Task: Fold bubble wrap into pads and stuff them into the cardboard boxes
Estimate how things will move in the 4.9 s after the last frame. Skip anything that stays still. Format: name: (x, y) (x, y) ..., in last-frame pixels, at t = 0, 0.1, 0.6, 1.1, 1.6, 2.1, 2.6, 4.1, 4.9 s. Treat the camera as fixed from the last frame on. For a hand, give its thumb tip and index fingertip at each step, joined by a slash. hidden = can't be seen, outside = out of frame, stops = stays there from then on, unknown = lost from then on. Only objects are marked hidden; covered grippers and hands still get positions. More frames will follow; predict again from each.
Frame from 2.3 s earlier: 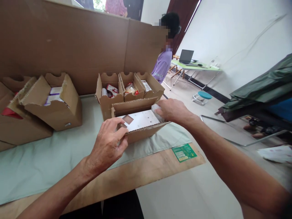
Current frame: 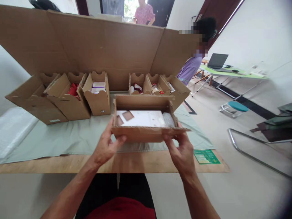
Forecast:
small rolled bubble wrap pad: (169, 120) (173, 137) (172, 142) (144, 126) (138, 146) (131, 134) (132, 129) hidden hidden
cardboard box with white carton: (144, 123) (149, 133) (145, 139) (120, 131) (126, 131) (127, 124) (128, 121) (120, 102) (120, 97)
left hand: (123, 137)/(118, 120) (123, 145)/(118, 125) (119, 149)/(113, 127) (105, 147)/(98, 131) (106, 132)/(100, 123) (115, 134)/(112, 124) (116, 129)/(115, 120) (114, 123)/(112, 113) (113, 113)/(112, 118)
right hand: (162, 135)/(170, 121) (163, 146)/(173, 131) (162, 153)/(172, 138) (143, 139)/(147, 126) (147, 162)/(151, 149) (136, 144)/(137, 140) (136, 141)/(137, 138) (127, 120)/(129, 121) (131, 122)/(129, 121)

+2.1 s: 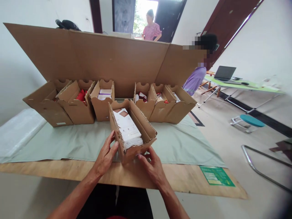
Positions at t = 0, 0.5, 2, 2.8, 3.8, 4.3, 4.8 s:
cardboard box with white carton: (130, 132) (131, 129) (125, 109) (124, 104) (124, 99) (124, 96) (124, 96)
left hand: (117, 142)/(115, 130) (119, 137)/(118, 127) (117, 130)/(115, 119) (116, 119)/(115, 124) unknown
right hand: (139, 154)/(139, 150) (138, 150)/(139, 148) (130, 127)/(132, 128) (134, 130)/(132, 129) (134, 130)/(131, 129) (135, 129)/(132, 128) (111, 104)/(110, 93)

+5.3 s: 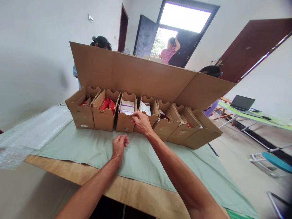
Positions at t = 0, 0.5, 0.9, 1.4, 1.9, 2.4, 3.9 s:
cardboard box with purple-white packs: (127, 113) (133, 135) (156, 153) (158, 154) stops
left hand: (124, 134)/(126, 136) (106, 130)/(110, 129) (122, 133)/(128, 139) (132, 142)/(132, 145) (134, 145)/(134, 147) (136, 145)/(138, 145) (139, 148)/(140, 150)
right hand: (133, 117)/(131, 117) (151, 149)/(149, 149) (199, 167)/(199, 164) (195, 172)/(190, 165) (196, 172)/(189, 162) (205, 184)/(206, 172) (183, 178)/(184, 173)

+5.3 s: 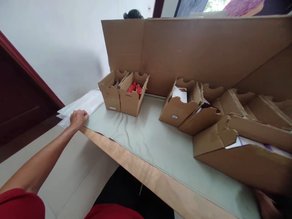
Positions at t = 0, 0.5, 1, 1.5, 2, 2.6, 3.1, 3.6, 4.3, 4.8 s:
flat bubble wrap sheet: (84, 108) (83, 107) (84, 106) (108, 130) (168, 163) (162, 168) (163, 168) (161, 163) (157, 162) (157, 162)
left hand: (87, 116)/(88, 116) (81, 112)/(77, 109) (80, 111)/(79, 111) (120, 139)/(124, 141) (194, 212)/(201, 194) (159, 170)/(163, 159) (149, 151)/(150, 143) (137, 160)/(138, 153) (159, 158)/(159, 144) (148, 154)/(148, 143)

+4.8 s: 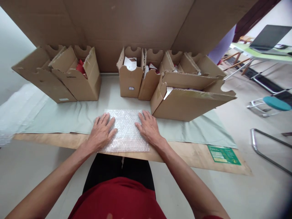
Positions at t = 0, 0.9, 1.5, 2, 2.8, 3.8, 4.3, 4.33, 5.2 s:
flat bubble wrap sheet: (125, 131) (124, 131) (124, 131) (126, 125) (128, 129) (127, 127) stops
left hand: (116, 128)/(115, 119) (117, 152)/(121, 139) (116, 151)/(121, 141) (116, 134)/(118, 135) (108, 128)/(108, 131) (112, 125)/(111, 117) (124, 134)/(125, 124) (124, 134)/(125, 124) (110, 123)/(109, 125)
right hand: (137, 123)/(138, 115) (146, 145)/(141, 146) (146, 146)/(140, 146) (145, 141)/(142, 134) (146, 130)/(147, 126) (146, 128)/(145, 122) (136, 137)/(132, 133) (136, 138)/(132, 134) (142, 126)/(145, 126)

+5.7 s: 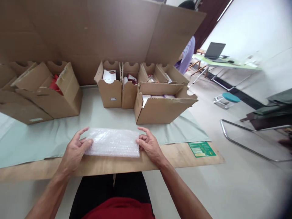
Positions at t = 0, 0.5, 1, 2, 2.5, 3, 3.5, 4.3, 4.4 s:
cardboard box with purple-white packs: (162, 105) (162, 105) (162, 105) (162, 105) (162, 105) (163, 105) (126, 116) (145, 120) (142, 123)
flat bubble wrap sheet: (113, 142) (130, 135) (169, 86) (166, 96) (166, 98) (165, 96) (127, 108) (139, 120) (136, 122)
left hand: (94, 138)/(89, 130) (104, 130)/(108, 132) (148, 90)/(147, 91) (157, 91)/(155, 95) (157, 96)/(154, 100) (153, 113)/(143, 100) (106, 128)/(103, 120) (114, 142)/(103, 124) (114, 145)/(103, 128)
right hand: (136, 139)/(138, 129) (158, 140)/(155, 138) (192, 89)/(186, 88) (188, 92)/(182, 93) (179, 95)/(173, 97) (187, 106)/(183, 101) (155, 122)/(154, 113) (163, 131)/(166, 120) (162, 133)/(164, 122)

